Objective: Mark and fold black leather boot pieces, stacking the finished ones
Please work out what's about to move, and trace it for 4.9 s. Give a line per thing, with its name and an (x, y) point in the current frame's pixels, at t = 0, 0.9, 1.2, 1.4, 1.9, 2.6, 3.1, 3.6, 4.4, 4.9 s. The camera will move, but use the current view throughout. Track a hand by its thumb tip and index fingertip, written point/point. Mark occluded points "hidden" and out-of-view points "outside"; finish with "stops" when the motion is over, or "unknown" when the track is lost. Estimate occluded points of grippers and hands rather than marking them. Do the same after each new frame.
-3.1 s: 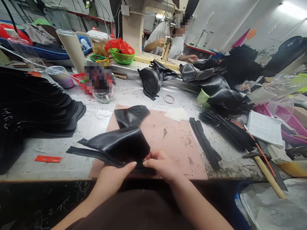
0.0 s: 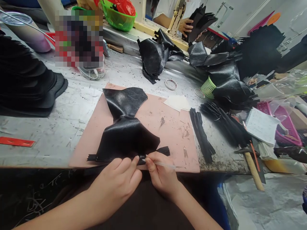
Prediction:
silver marking pen: (160, 163) (160, 166) (160, 166) (160, 166) (160, 166) (161, 167) (160, 169) (161, 168) (169, 129) hidden
left hand: (132, 173)/(131, 178) (131, 175)/(131, 178) (132, 175)/(130, 179) (131, 174)/(131, 178) (131, 174)/(130, 178) (131, 174)/(131, 178) (131, 174)/(131, 178) (131, 175)/(131, 179) (114, 167)/(120, 169) (101, 159)/(107, 147)
right hand: (150, 160)/(145, 165) (149, 161)/(144, 166) (149, 161)/(144, 165) (149, 161)/(145, 165) (149, 162)/(144, 166) (149, 162)/(145, 166) (149, 162)/(145, 167) (149, 162)/(144, 167) (174, 130)/(178, 130) (110, 175)/(98, 180)

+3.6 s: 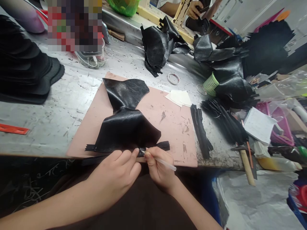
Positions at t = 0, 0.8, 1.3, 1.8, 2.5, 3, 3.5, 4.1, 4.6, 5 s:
black leather boot piece with zipper: (125, 118) (125, 121) (123, 123) (92, 132) (85, 118) (98, 115) (86, 146) (95, 150) (98, 149) (100, 149)
silver marking pen: (160, 161) (170, 123) hidden hidden hidden hidden hidden hidden hidden hidden
narrow black tape strip: hidden hidden hidden hidden (25, 91) (57, 81) (95, 91) (92, 102) (96, 102) (97, 102)
left hand: (130, 167)/(129, 171) (113, 158)/(119, 160) (99, 150)/(106, 138) (75, 154)/(84, 139) (12, 105)/outside (12, 98)/outside (67, 92)/(71, 90) (78, 99)/(87, 97) (82, 105)/(89, 100) (91, 108)/(93, 101)
right hand: (149, 155)/(144, 159) (175, 124)/(178, 124) (109, 165)/(97, 170) (189, 118)/(170, 119) (49, 75)/(39, 75) (87, 92)/(85, 96) (93, 123)/(98, 132) (98, 107)/(107, 123) (99, 107)/(110, 123) (100, 107)/(112, 123)

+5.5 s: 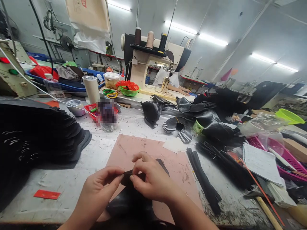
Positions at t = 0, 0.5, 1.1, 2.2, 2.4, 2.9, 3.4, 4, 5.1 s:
black leather boot piece with zipper: (132, 201) (134, 204) (135, 204) (138, 202) (138, 203) (139, 202) (140, 201) (140, 197) (138, 199)
narrow black tape strip: (130, 172) (128, 175) (134, 177) (140, 169) (140, 169) (143, 167) (144, 167) (145, 155) (149, 151)
left hand: (122, 177)/(122, 173) (127, 180)/(130, 174) (129, 183)/(130, 184) (130, 179)/(137, 182) (131, 182)/(138, 185) (137, 176)/(136, 181) (138, 173)/(141, 177) (141, 171)/(141, 175) (139, 171)/(144, 165)
right hand: (131, 178)/(134, 179) (134, 179)/(137, 182) (138, 177)/(142, 183) (141, 171)/(144, 177) (142, 169)/(145, 176) (147, 170)/(146, 172) (150, 164)/(147, 168) (148, 166)/(148, 169) (151, 165)/(150, 168)

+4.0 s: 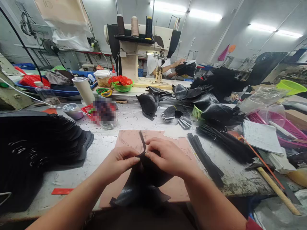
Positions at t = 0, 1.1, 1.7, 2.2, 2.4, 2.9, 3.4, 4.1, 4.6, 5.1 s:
narrow black tape strip: (143, 144) (147, 140) (147, 142) (147, 143) (148, 141) (148, 146) (147, 142) (147, 142) (146, 148) (145, 151)
left hand: (140, 159)/(142, 163) (139, 159)/(144, 154) (142, 154)/(145, 156) (144, 156)/(144, 157) (144, 156)/(146, 156) (147, 150)/(146, 155) (145, 151)/(146, 152) (146, 150)/(142, 153) (145, 153)/(146, 155) (145, 156)/(146, 156)
right hand: (147, 154)/(148, 157) (150, 153)/(149, 155) (150, 155)/(150, 157) (150, 152)/(148, 154) (150, 151)/(150, 154) (149, 150)/(150, 154) (151, 150)/(155, 153) (151, 151)/(153, 151) (148, 154)/(153, 157) (150, 152)/(152, 156)

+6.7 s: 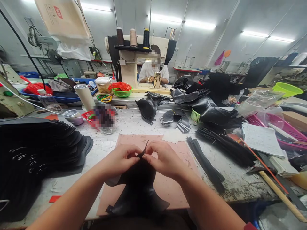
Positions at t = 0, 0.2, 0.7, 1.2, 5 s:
black leather boot piece with zipper: (138, 187) (137, 187) (134, 193) (128, 197) hidden
narrow black tape strip: (145, 149) (145, 148) (144, 155) (138, 161) hidden
left hand: (139, 159)/(144, 160) (138, 160)/(139, 164) (140, 164)/(137, 173) (135, 168)/(137, 172) unknown
right hand: (145, 156)/(148, 160) (145, 156)/(148, 160) (142, 160)/(147, 151) (137, 163)/(138, 166) (160, 164)/(157, 164)

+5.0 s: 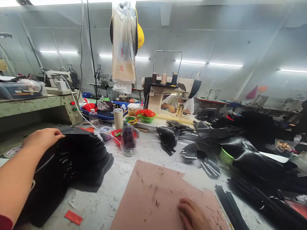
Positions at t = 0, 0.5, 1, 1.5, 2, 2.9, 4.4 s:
flat black leather boot piece: hidden hidden (155, 173) (155, 173) (155, 173) (155, 173) (162, 222)
white reinforcement patch: (199, 180) (199, 180) (196, 171) (197, 173) (216, 177) (208, 205) (175, 197)
right hand: (181, 211)/(177, 208) (186, 207)/(180, 206) (202, 170)/(203, 166) (203, 165)/(198, 162) (237, 191)/(231, 195) (214, 207)/(218, 216) (184, 205)/(178, 199)

